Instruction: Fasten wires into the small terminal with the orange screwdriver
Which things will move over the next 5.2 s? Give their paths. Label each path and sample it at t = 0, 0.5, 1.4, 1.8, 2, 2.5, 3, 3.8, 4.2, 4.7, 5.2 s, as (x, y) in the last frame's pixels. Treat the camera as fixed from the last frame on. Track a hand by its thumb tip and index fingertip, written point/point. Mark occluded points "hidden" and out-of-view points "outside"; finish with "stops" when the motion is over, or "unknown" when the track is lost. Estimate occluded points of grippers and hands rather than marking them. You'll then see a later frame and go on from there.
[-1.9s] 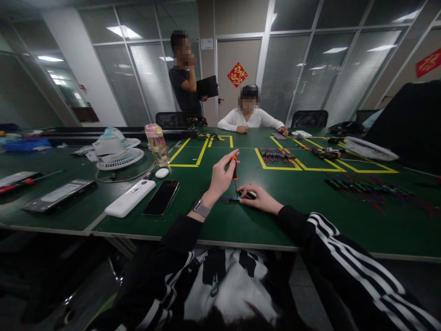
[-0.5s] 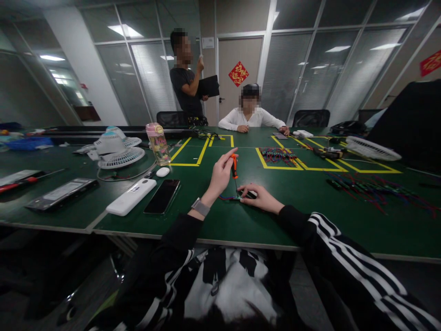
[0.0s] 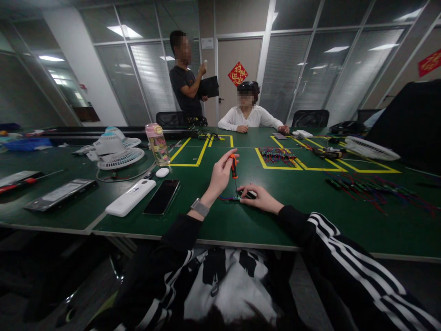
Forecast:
left hand: (232, 158)/(238, 151) (235, 159)/(239, 150) (234, 158)/(238, 151) (232, 158)/(238, 149) (239, 161)/(239, 154) (241, 163)/(240, 155) (240, 162)/(240, 155) (237, 160)/(240, 151) (235, 159)/(239, 151) (238, 159)/(246, 152) (247, 166)/(250, 156)
right hand: (240, 201)/(244, 200) (240, 201)/(244, 200) (240, 201)/(244, 200) (240, 201)/(244, 200) (240, 201)/(244, 200) (240, 201)/(244, 200) (240, 201)/(244, 200) (240, 201)/(243, 200) (240, 201)/(243, 200) (239, 182)/(239, 176) (237, 179)/(238, 174)

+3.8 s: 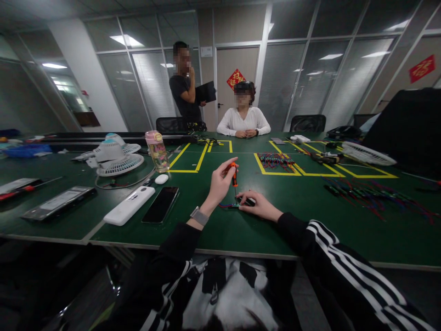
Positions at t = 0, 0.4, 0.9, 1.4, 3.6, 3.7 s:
left hand: (235, 167)/(238, 159) (233, 166)/(237, 158) (237, 167)/(245, 160) (245, 174)/(248, 164) (257, 181)/(291, 184) (253, 166)/(268, 157)
right hand: (239, 208)/(242, 206) (239, 208)/(242, 206) (238, 189)/(238, 183) (236, 187)/(237, 181) unknown

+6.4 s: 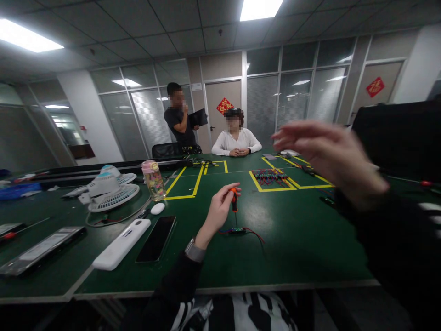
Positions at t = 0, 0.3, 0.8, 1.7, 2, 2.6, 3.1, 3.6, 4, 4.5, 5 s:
right hand: (277, 161)/(267, 156) (241, 236)/(235, 219) (237, 234)/(238, 232) stops

